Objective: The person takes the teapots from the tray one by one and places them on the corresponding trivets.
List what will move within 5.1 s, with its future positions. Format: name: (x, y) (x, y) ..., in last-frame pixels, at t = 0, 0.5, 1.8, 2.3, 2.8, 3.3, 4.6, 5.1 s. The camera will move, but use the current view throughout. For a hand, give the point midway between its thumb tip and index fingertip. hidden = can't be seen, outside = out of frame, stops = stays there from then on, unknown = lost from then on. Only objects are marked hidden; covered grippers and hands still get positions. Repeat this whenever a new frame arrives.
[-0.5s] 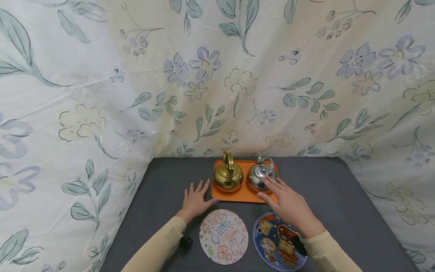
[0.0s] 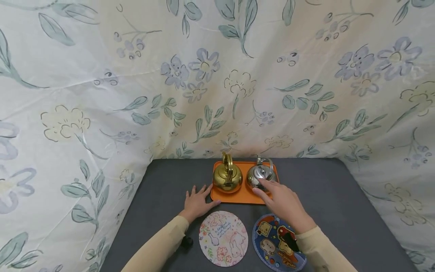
gold teapot: (227, 178) (227, 178) (227, 178) (225, 177) (226, 175) (227, 177) (230, 183) (230, 189)
right hand: (258, 186) (250, 183) (231, 172) (230, 166) (231, 167) (233, 169) (238, 173) (239, 179)

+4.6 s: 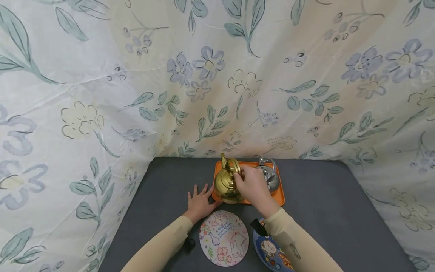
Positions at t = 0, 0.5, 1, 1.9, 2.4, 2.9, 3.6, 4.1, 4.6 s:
gold teapot: (229, 185) (228, 191) (227, 199) (226, 213) (225, 223) (224, 225) (225, 229) stops
right hand: (237, 175) (237, 181) (236, 191) (235, 205) (231, 213) (229, 215) (227, 220) (229, 217) (232, 212)

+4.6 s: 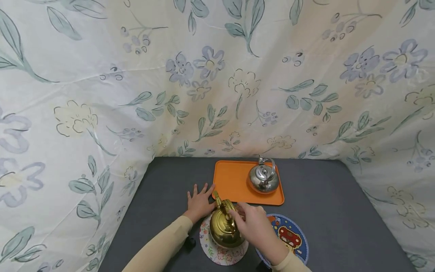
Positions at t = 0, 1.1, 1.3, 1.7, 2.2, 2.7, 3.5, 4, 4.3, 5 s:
silver teapot: (264, 178) (264, 178) (264, 178) (263, 180) (262, 180) (263, 179) (267, 181) (270, 185) (271, 189) (278, 200)
right hand: (233, 209) (267, 164) (270, 162) (270, 171) (271, 174) (272, 171) (278, 171) (284, 173) (287, 178) (294, 189)

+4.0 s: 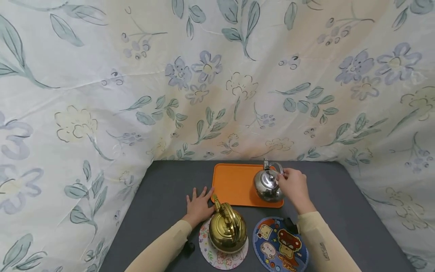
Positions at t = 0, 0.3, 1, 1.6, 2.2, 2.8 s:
silver teapot: (268, 185) (270, 189) (277, 199) (282, 208) (283, 221) (280, 230)
right hand: (282, 173) (285, 178) (292, 188) (299, 200) (299, 212) (295, 221)

